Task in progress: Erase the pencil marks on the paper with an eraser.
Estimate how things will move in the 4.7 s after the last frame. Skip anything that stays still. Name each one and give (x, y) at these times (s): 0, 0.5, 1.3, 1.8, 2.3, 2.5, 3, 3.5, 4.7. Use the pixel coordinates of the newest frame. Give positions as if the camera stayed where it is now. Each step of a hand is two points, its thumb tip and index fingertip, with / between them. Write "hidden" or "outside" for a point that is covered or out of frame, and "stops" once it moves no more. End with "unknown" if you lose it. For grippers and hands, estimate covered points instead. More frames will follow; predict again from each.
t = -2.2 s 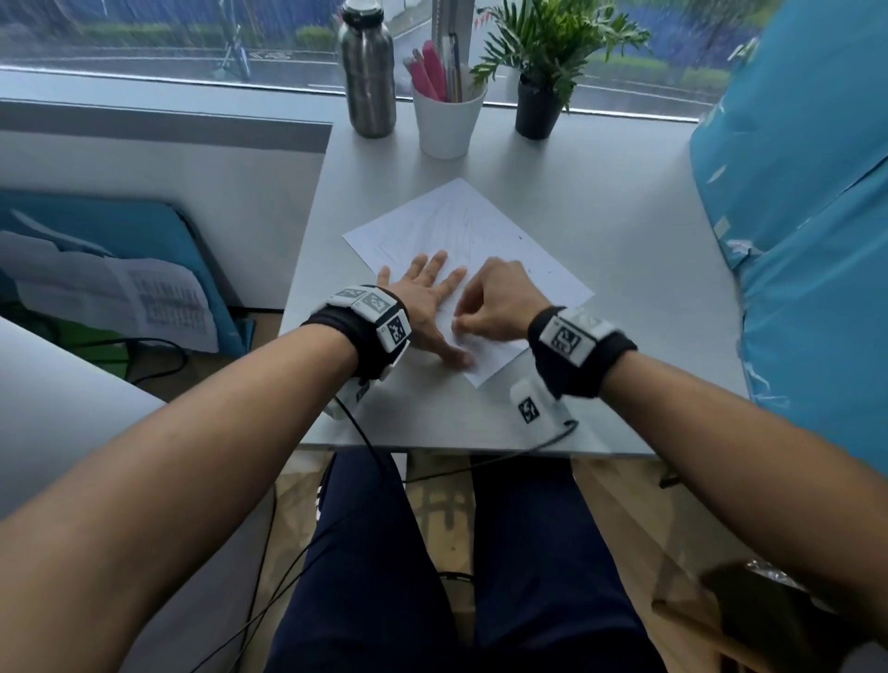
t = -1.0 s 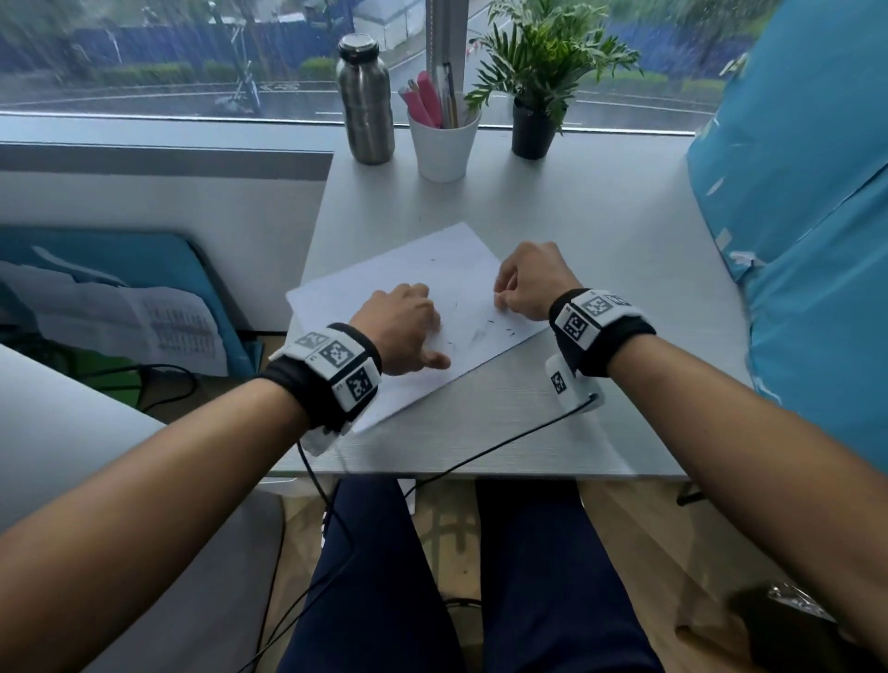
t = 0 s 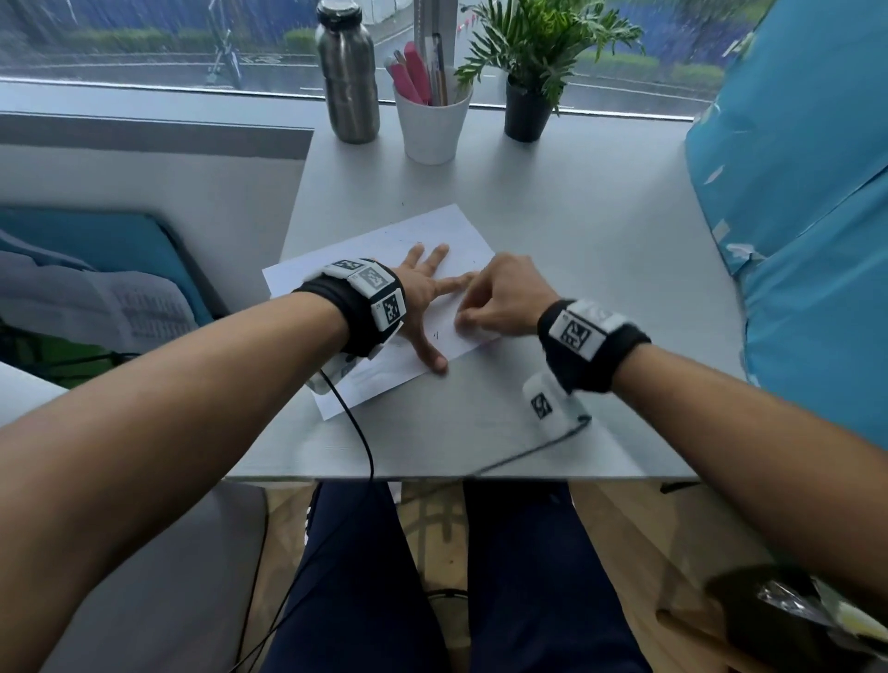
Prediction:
white paper sheet with pencil marks: (400, 303) (400, 303) (400, 303) (403, 303) (405, 305) (402, 316) (407, 330) (409, 328) (407, 315)
small white eraser: (459, 326) (456, 335) (481, 316) (494, 307) (494, 303) (487, 302) (485, 288) (482, 290) (464, 321)
left hand: (440, 376)/(472, 274) (440, 375)/(476, 270) (446, 377)/(487, 271) (451, 377)/(487, 270) (426, 362)/(445, 268) (436, 374)/(453, 277) (454, 362)/(474, 273) (464, 360)/(476, 268) (469, 362)/(476, 266)
right hand: (468, 316)/(465, 316) (464, 325)/(461, 322) (481, 311)/(480, 307) (492, 304)/(494, 299) (496, 297)/(498, 299) (487, 293)/(491, 294) (484, 285)/(486, 283) (480, 285)/(478, 282) (466, 310)/(465, 308)

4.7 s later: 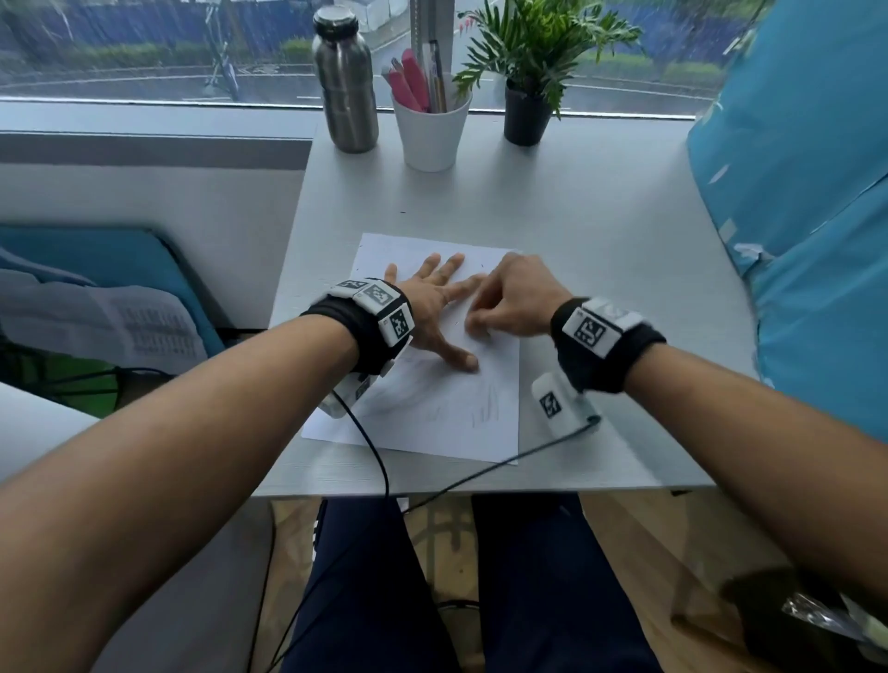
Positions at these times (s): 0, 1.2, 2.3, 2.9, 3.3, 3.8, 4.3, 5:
white paper sheet with pencil marks: (422, 341) (422, 341) (422, 341) (422, 341) (422, 341) (420, 327) (433, 319) (439, 321)
small white eraser: (470, 330) (438, 347) (441, 338) (495, 304) (495, 303) (496, 309) (499, 352) (437, 337)
left hand: (476, 372)/(480, 273) (449, 382)/(456, 268) (451, 381)/(461, 267) (495, 397)/(523, 343) (486, 407)/(497, 331) (424, 383)/(419, 281) (418, 324)/(406, 268) (433, 368)/(448, 266)
right hand: (471, 319)/(471, 317) (448, 338)/(449, 342) (444, 328)/(443, 325) (494, 303)/(496, 297) (495, 301)/(497, 296) (498, 307)/(499, 303) (501, 348)/(503, 345) (444, 332)/(444, 332)

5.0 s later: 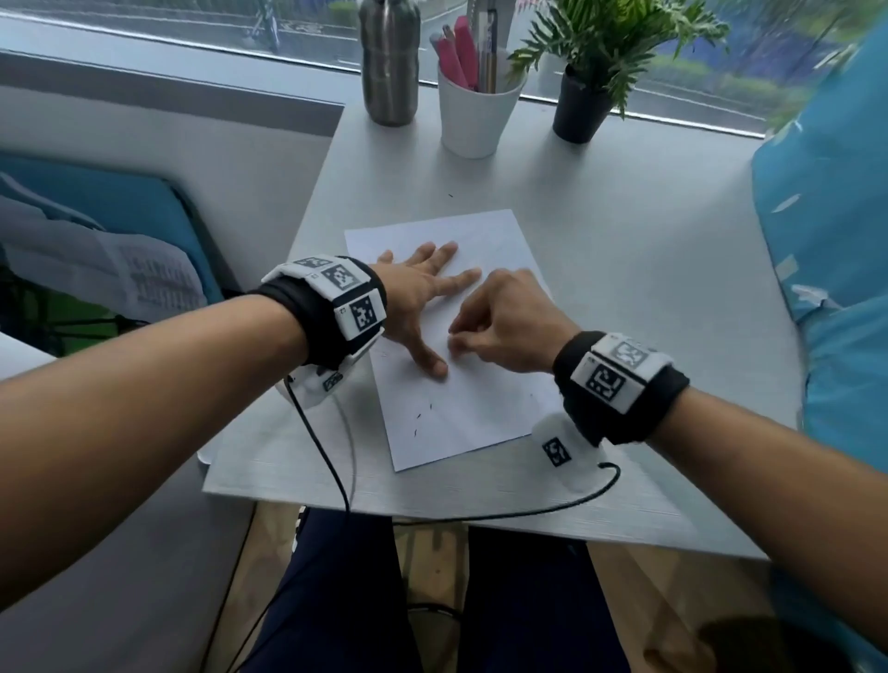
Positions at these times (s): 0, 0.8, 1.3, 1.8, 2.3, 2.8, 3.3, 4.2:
white paper sheet with pencil marks: (455, 327) (455, 327) (457, 317) (461, 317) (461, 317) (461, 317) (464, 312) (481, 297)
small white eraser: (452, 344) (474, 303) (524, 350) (519, 346) (497, 398) (518, 356) (547, 316) (517, 361)
left hand: (442, 377)/(475, 265) (444, 379)/(475, 263) (465, 386)/(514, 277) (478, 436)/(522, 312) (478, 438)/(524, 308) (480, 435)/(525, 306) (461, 436)/(532, 317) (472, 353)/(445, 288)
right hand: (461, 339)/(461, 339) (474, 293)/(476, 292) (524, 345)/(529, 341) (520, 344)/(521, 339) (503, 394)/(502, 389) (518, 352)/(519, 347) (546, 311)/(553, 309) (521, 356)/(522, 356)

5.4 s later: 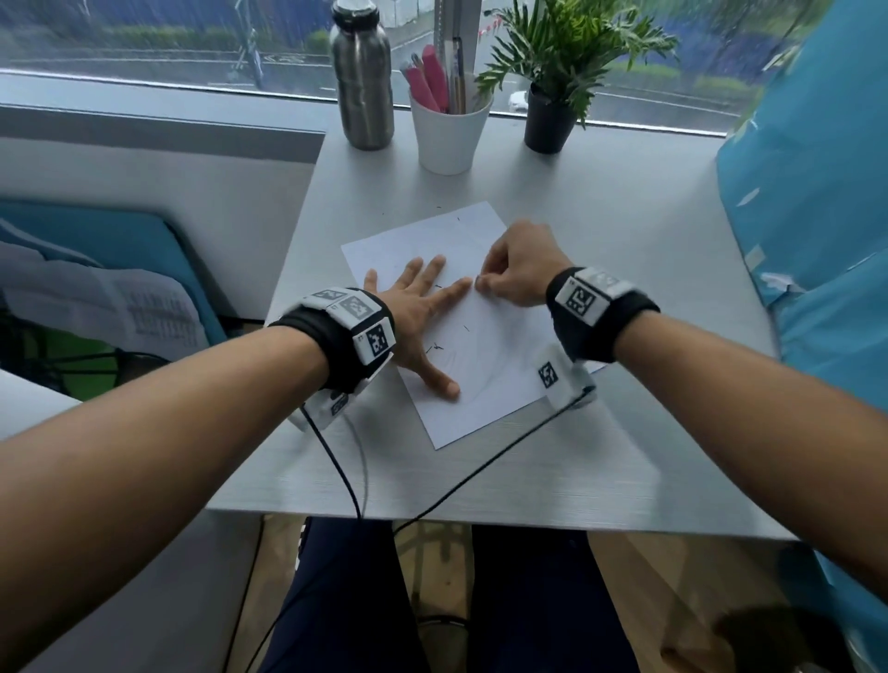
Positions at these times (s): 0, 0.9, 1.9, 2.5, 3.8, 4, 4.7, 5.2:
small white eraser: (479, 284) (483, 271) (437, 367) (455, 298) (426, 337) (425, 330) (460, 327) (446, 351)
left hand: (455, 398)/(466, 276) (453, 401)/(467, 279) (449, 410)/(463, 276) (435, 406)/(427, 274) (438, 402)/(421, 268) (431, 401)/(400, 267) (436, 405)/(436, 272) (434, 423)/(458, 294)
right hand: (481, 279)/(484, 280) (486, 270)/(489, 271) (443, 360)/(443, 362) (455, 292)/(460, 292) (426, 332)/(428, 329) (424, 324)/(427, 319) (463, 326)/(462, 323) (448, 346)/(451, 344)

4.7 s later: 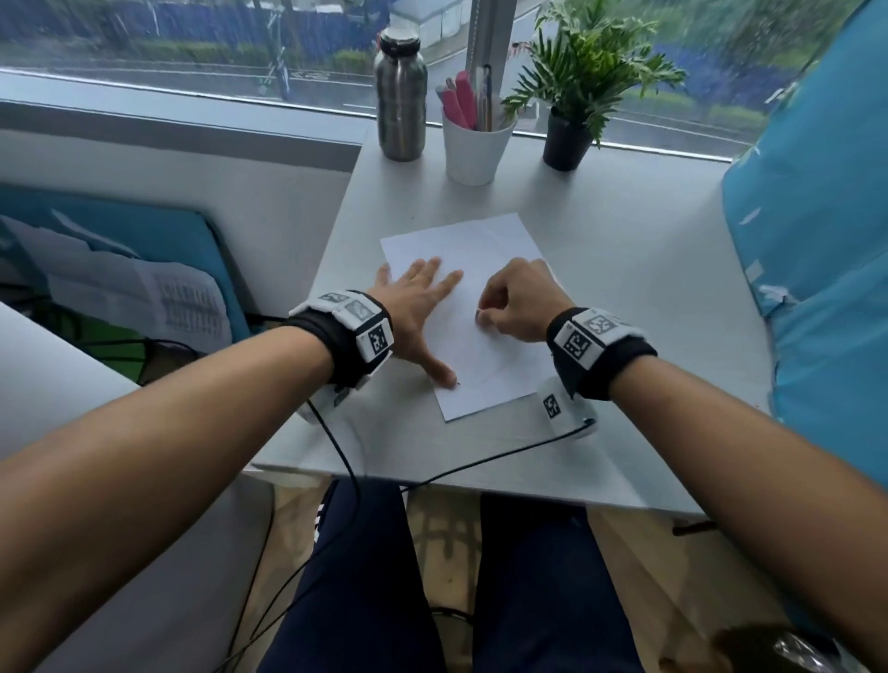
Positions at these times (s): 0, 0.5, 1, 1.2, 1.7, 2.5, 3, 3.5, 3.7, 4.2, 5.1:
small white eraser: (480, 319) (467, 338) (447, 361) (462, 333) (489, 325) (496, 319) (472, 359) (500, 316) (466, 375) (498, 322) (529, 329)
left hand: (456, 387)/(460, 269) (453, 403)/(478, 291) (453, 404)/(481, 292) (454, 405)/(482, 292) (452, 406)/(486, 296) (451, 404)/(486, 294) (451, 407)/(488, 295) (451, 405)/(488, 295) (451, 407)/(488, 295) (449, 407)/(489, 297) (496, 393)/(514, 327)
right hand: (483, 318)/(482, 316) (469, 334)/(472, 333) (454, 353)/(452, 355) (466, 329)/(466, 326) (488, 324)/(492, 324) (495, 313)/(497, 311) (479, 357)/(484, 355) (501, 311)/(504, 308) (476, 373)/(478, 372) (497, 321)/(499, 318) (531, 327)/(535, 325)

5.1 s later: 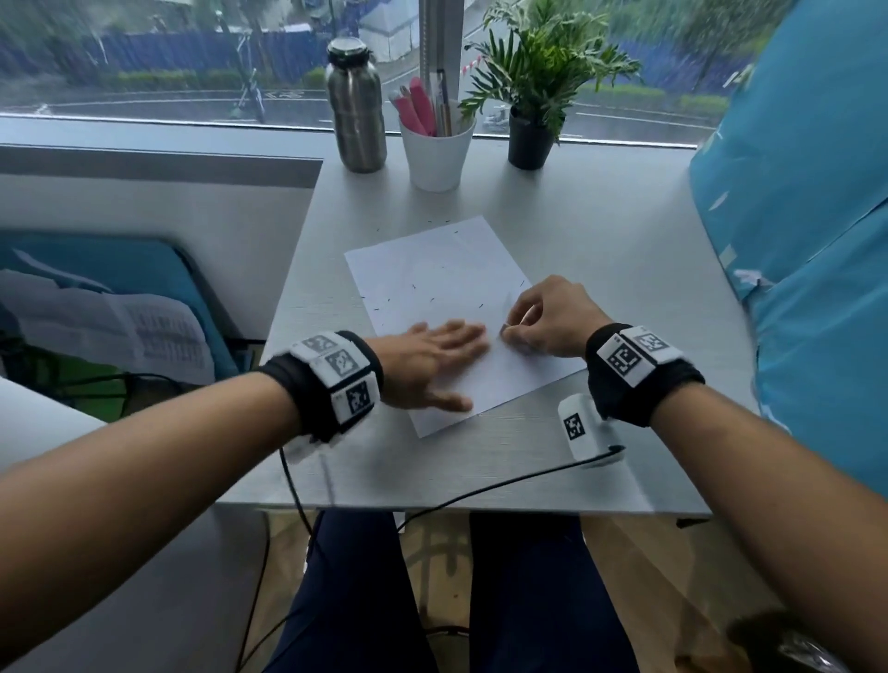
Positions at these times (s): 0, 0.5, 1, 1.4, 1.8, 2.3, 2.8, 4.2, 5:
small white eraser: (504, 334) (497, 291) (466, 318) (487, 292) (478, 317) (478, 326) (513, 293) (512, 303) (508, 304)
left hand: (473, 404)/(487, 333) (462, 376)/(467, 288) (457, 378)/(469, 275) (456, 380)/(471, 277) (455, 381)/(471, 277) (454, 381)/(471, 275) (447, 377)/(470, 278) (479, 370)/(508, 269) (483, 367)/(508, 268)
right hand: (505, 332)/(509, 330) (495, 287)/(497, 287) (474, 308)/(470, 308) (485, 294)/(486, 290) (482, 312)/(480, 307) (485, 317)/(483, 316) (517, 290)/(514, 287) (513, 301)/(512, 295) (509, 302)/(508, 297)

